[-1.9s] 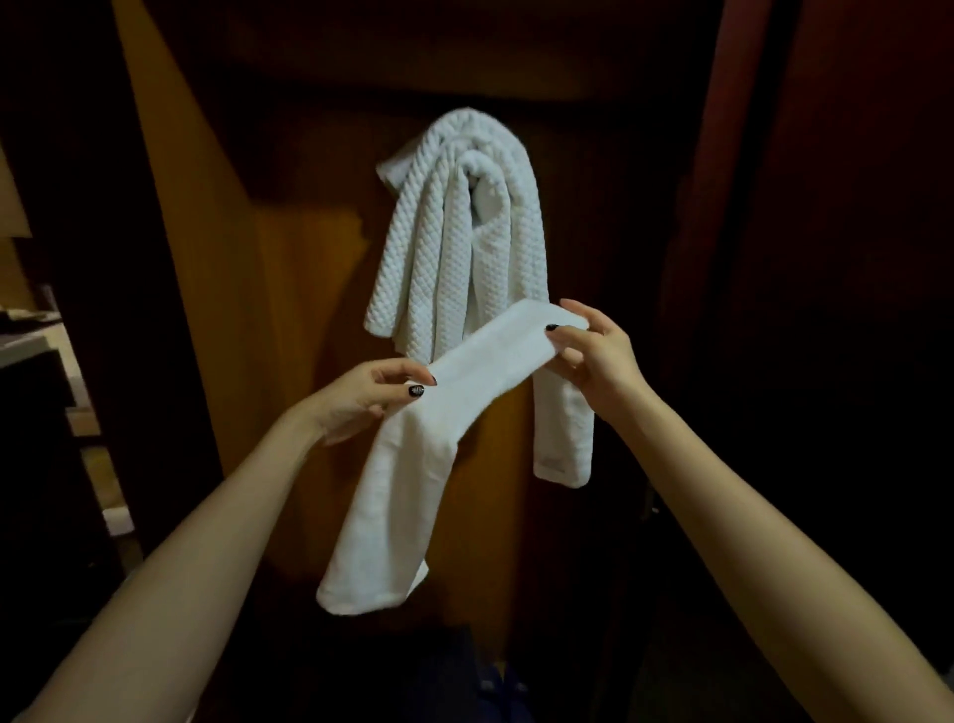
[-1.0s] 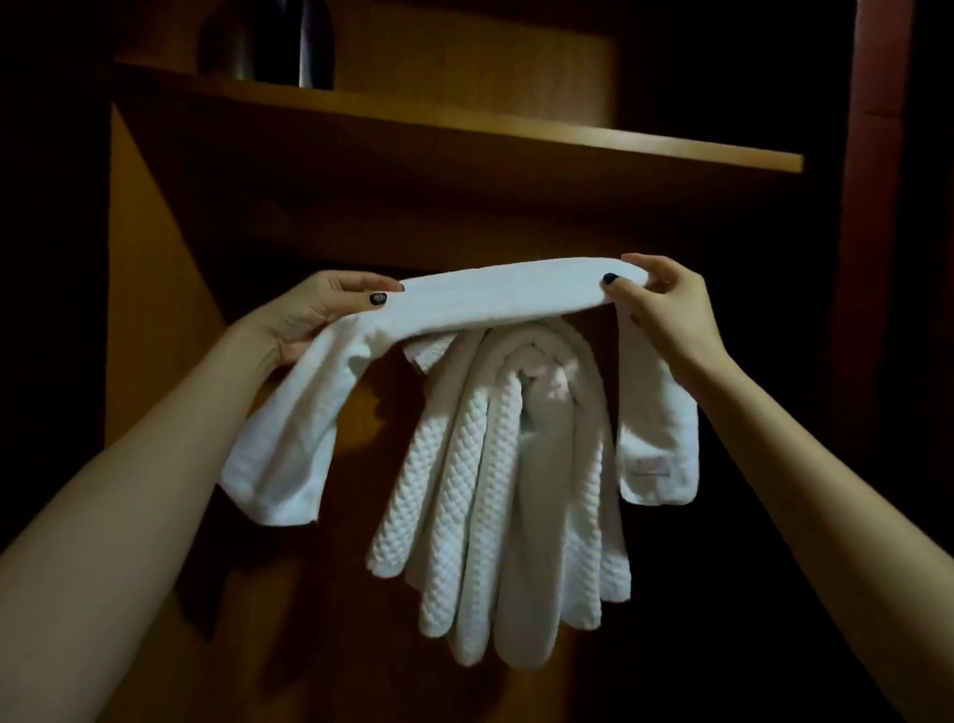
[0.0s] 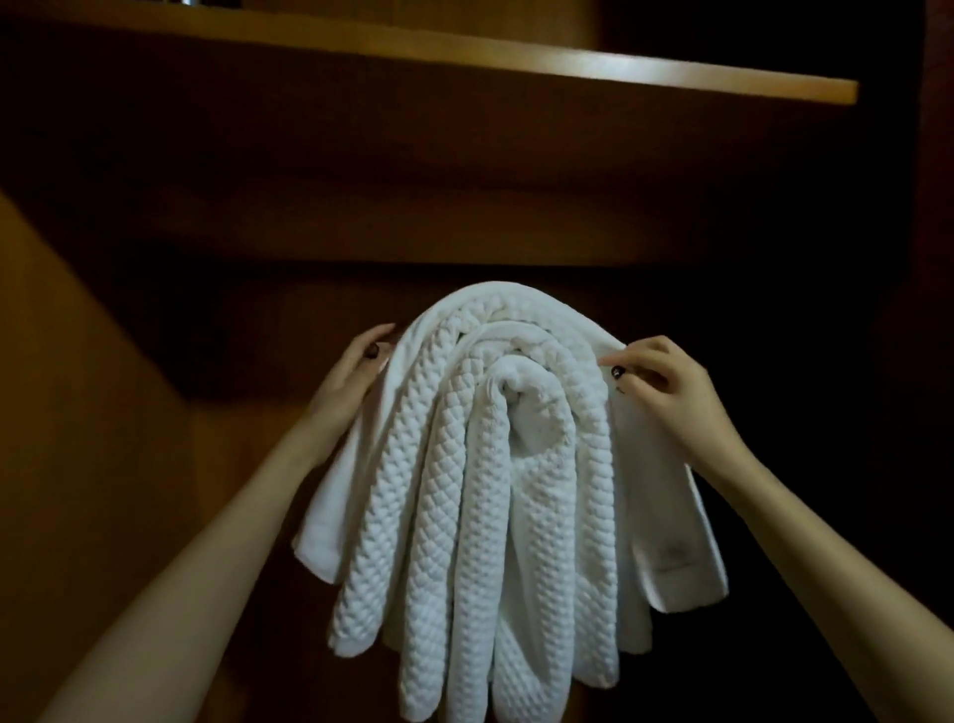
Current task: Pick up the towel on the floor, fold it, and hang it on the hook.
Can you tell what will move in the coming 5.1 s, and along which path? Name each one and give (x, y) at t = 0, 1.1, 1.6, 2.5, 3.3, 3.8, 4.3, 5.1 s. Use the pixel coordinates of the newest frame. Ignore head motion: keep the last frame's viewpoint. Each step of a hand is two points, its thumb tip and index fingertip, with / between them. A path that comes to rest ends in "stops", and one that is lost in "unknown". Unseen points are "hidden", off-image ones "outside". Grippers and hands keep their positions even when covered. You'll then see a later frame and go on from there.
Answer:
left hand: (391, 350)/(402, 334) (314, 463)/(333, 433) (319, 560)/(342, 538) (441, 580)/(391, 525) outside unknown
right hand: (620, 371)/(600, 353) (640, 445)/(634, 383) (638, 529)/(635, 471) (643, 553)/(604, 542) outside unknown

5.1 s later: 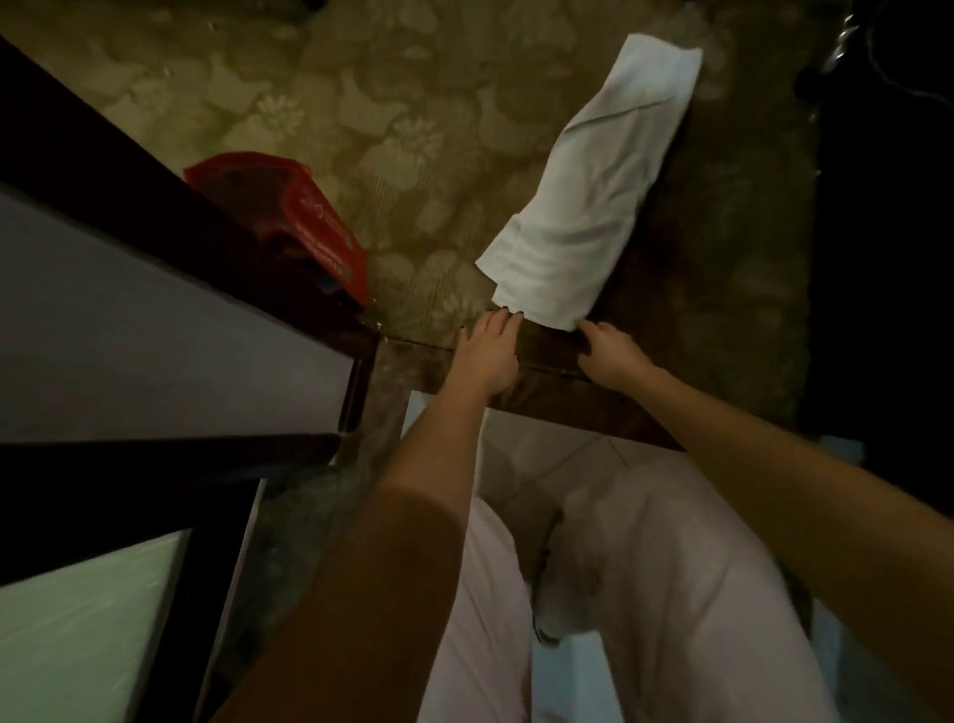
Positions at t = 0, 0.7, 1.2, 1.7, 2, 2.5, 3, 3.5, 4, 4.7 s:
white waffle-textured towel with embossed logo: (593, 186) (591, 200) (593, 193) (597, 323) (609, 566) outside hidden hidden hidden hidden
left hand: (510, 352)/(515, 308) (524, 319)/(530, 299) (516, 301)/(528, 295) (526, 356)/(553, 332) (653, 709)/(693, 622) unknown
right hand: (580, 352)/(578, 317) (574, 321)/(569, 315) (586, 297)/(584, 303) (681, 365)/(678, 381) outside unknown

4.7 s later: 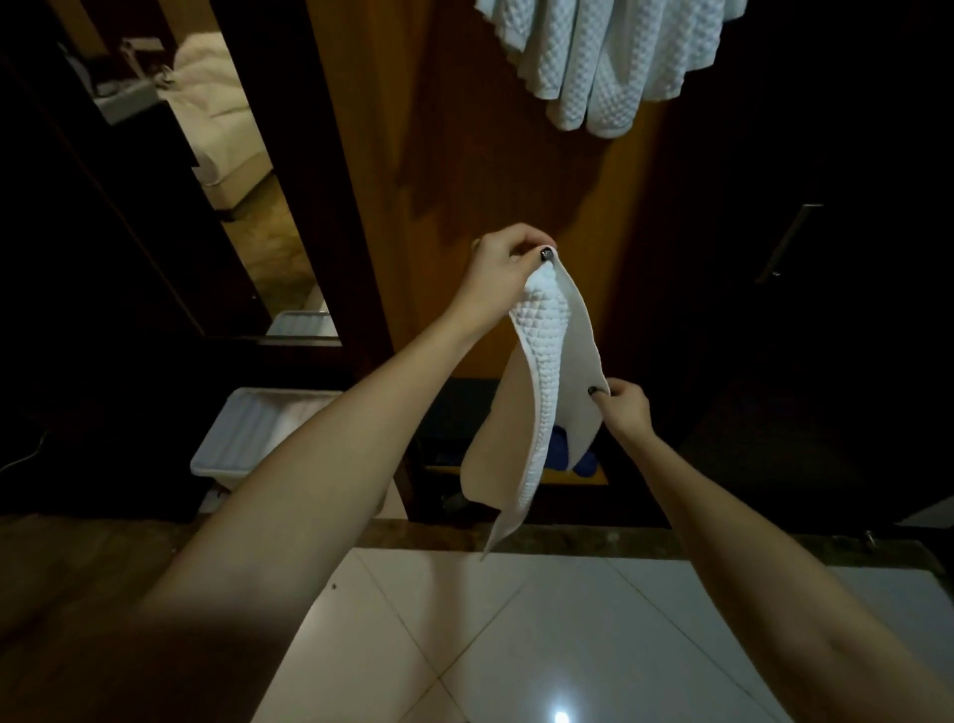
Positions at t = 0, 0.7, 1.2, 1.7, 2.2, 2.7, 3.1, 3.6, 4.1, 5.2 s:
white waffle-textured towel with embossed logo: (537, 391) (536, 493) (602, 498) (625, 460) (640, 453) (585, 435) (550, 412) (578, 444) (605, 460) (524, 466)
left hand: (541, 251)/(552, 250) (495, 358)/(507, 356) (576, 375)/(599, 373) (622, 389)/(637, 373) (633, 295)/(645, 296) (619, 261)/(628, 265) (551, 250)/(552, 246) (501, 309)/(504, 302) (520, 320)/(526, 317) (540, 303)/(544, 298)
right hand: (593, 391)/(586, 397) (590, 397)/(570, 374) (678, 358)/(662, 342) (720, 344)/(702, 318) (758, 313)/(735, 332) (702, 394)/(713, 389) (671, 367)/(694, 381) (682, 320)/(698, 337) (716, 331)/(729, 305) (577, 373)/(568, 349)

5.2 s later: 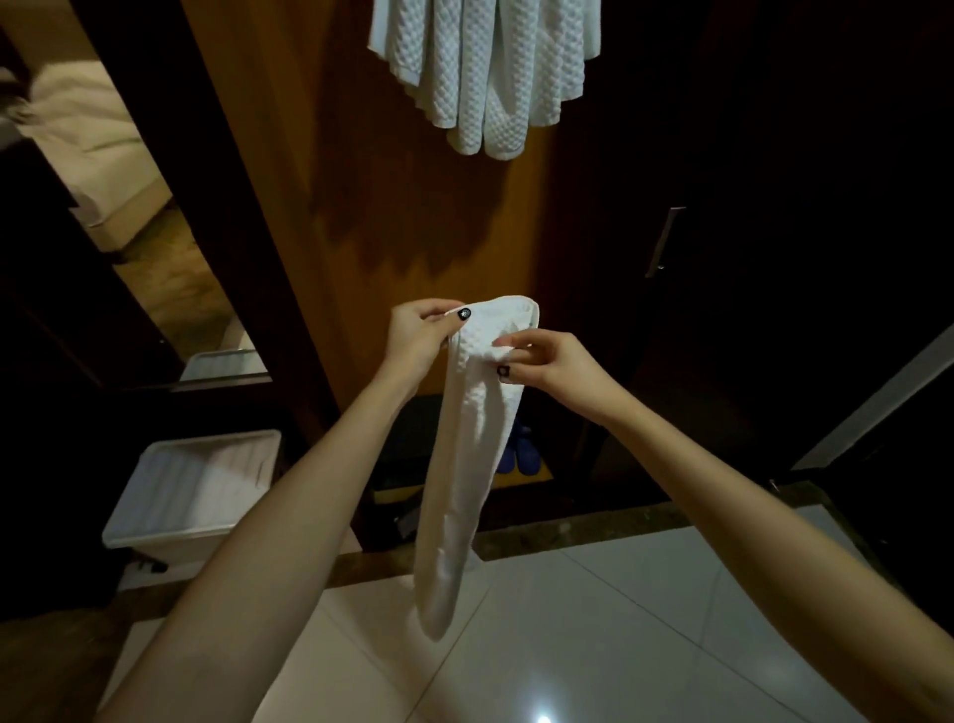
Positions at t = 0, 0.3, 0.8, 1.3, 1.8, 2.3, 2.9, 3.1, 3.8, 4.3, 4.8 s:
white waffle-textured towel with embossed logo: (468, 462) (481, 473) (486, 459) (479, 473) (472, 468) (448, 425) (502, 396) (515, 398) (489, 371) (455, 364) (497, 351)
left hand: (463, 312)/(466, 307) (465, 313)/(468, 306) (473, 318)/(478, 309) (482, 334)/(483, 316) (484, 301)/(480, 269) (422, 284)/(451, 287) (449, 230)/(450, 193) (474, 213)/(488, 180) (502, 78)/(507, 9) (401, 53)/outside (454, 285)/(431, 243)
right hand: (504, 370)/(493, 350) (486, 331)/(482, 334) (490, 328)/(485, 325) (492, 320)/(491, 314) (523, 335)/(530, 305) (512, 286)/(518, 279) (538, 184)/(537, 131) (552, 142)/(563, 77) (536, 265)/(532, 207) (458, 237)/(447, 191) (527, 183)/(530, 145)

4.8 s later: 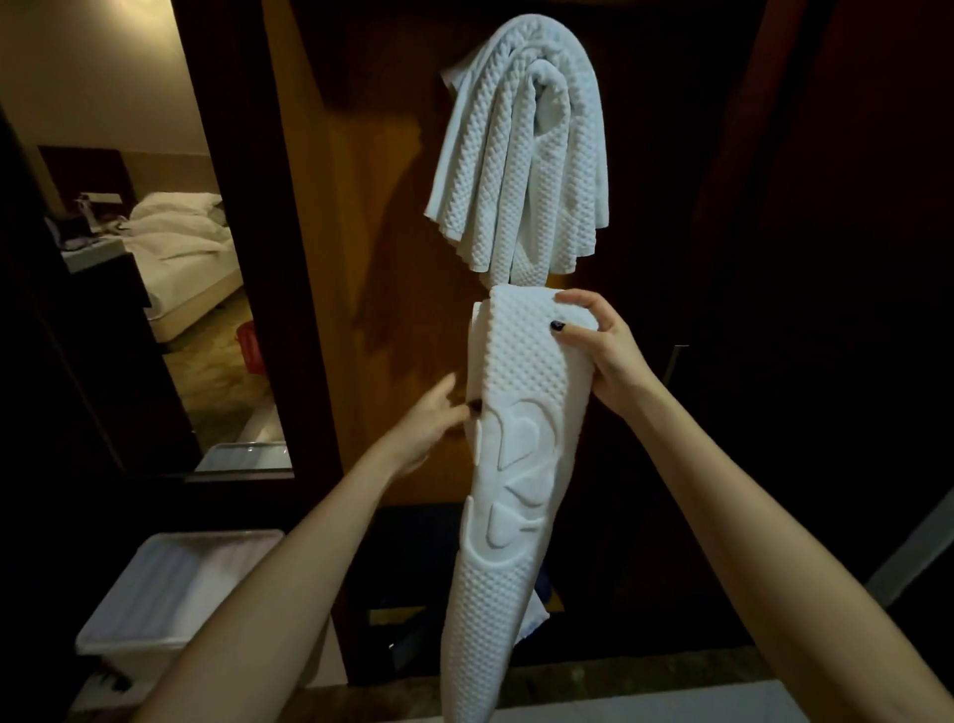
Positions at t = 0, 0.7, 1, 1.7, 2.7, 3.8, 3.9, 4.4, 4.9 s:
white waffle-textured towel with embossed logo: (517, 470) (538, 442) (546, 465) (552, 434) (606, 408) (629, 423) (627, 427) (625, 435) (622, 443)
left hand: (481, 406)/(462, 368) (525, 426)/(512, 419) (543, 404)/(532, 405) (528, 402)/(508, 360) (512, 498)/(500, 497) (589, 467)/(587, 463) (588, 462)/(588, 445) (591, 464)/(569, 467) (572, 494)/(547, 497)
right hand: (548, 330)/(551, 303) (577, 290)/(593, 252) (615, 378)/(618, 374) (578, 371)/(572, 355) (674, 307)/(671, 288) (668, 301)/(657, 287) (668, 306)/(655, 291) (673, 317)/(664, 304) (684, 328)/(676, 315)

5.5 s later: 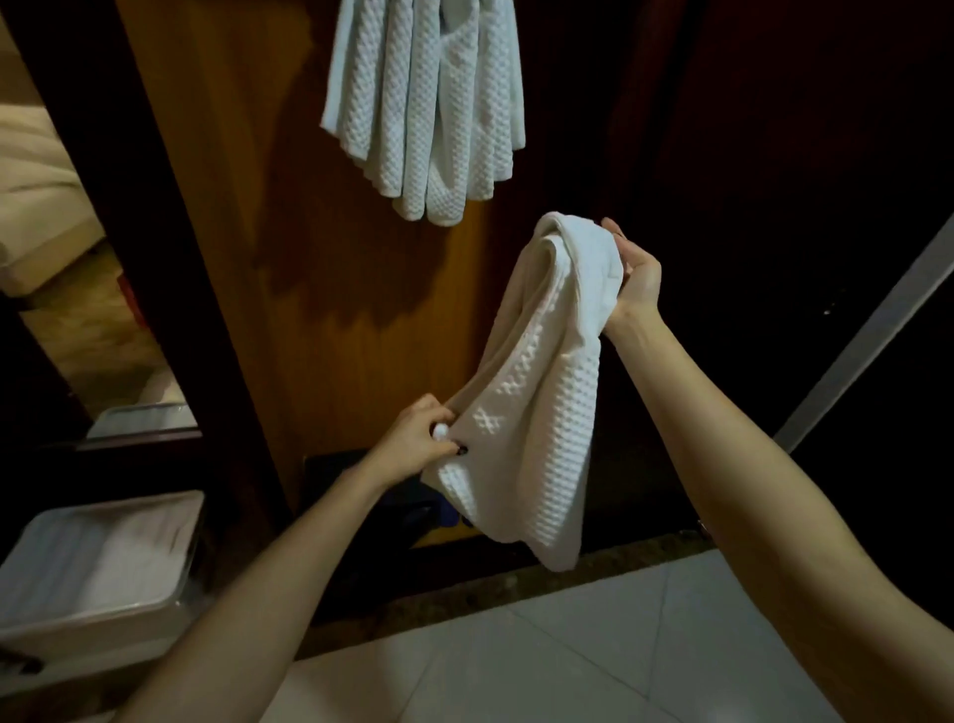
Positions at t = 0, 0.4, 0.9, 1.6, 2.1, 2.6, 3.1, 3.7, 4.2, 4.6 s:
white waffle-textured towel with embossed logo: (547, 365) (534, 355) (530, 363) (558, 345) (559, 329) (549, 336) (540, 336) (532, 316) (518, 322) (487, 341)
left hand: (460, 447)/(456, 436) (436, 464)/(448, 423) (399, 493)/(414, 461) (396, 430)/(399, 406) (425, 449)/(423, 422) (421, 470)/(426, 471) (413, 470)/(408, 448) (384, 443)/(393, 441) (479, 328)/(467, 309) (482, 283)/(465, 257)
right hand: (600, 238)/(599, 224) (613, 240)/(614, 226) (622, 279)/(621, 264) (670, 279)/(678, 263) (654, 259)/(664, 245) (629, 263)/(636, 250) (620, 273)/(633, 261) (627, 240)/(636, 228) (568, 226)/(566, 207) (543, 245)/(548, 225)

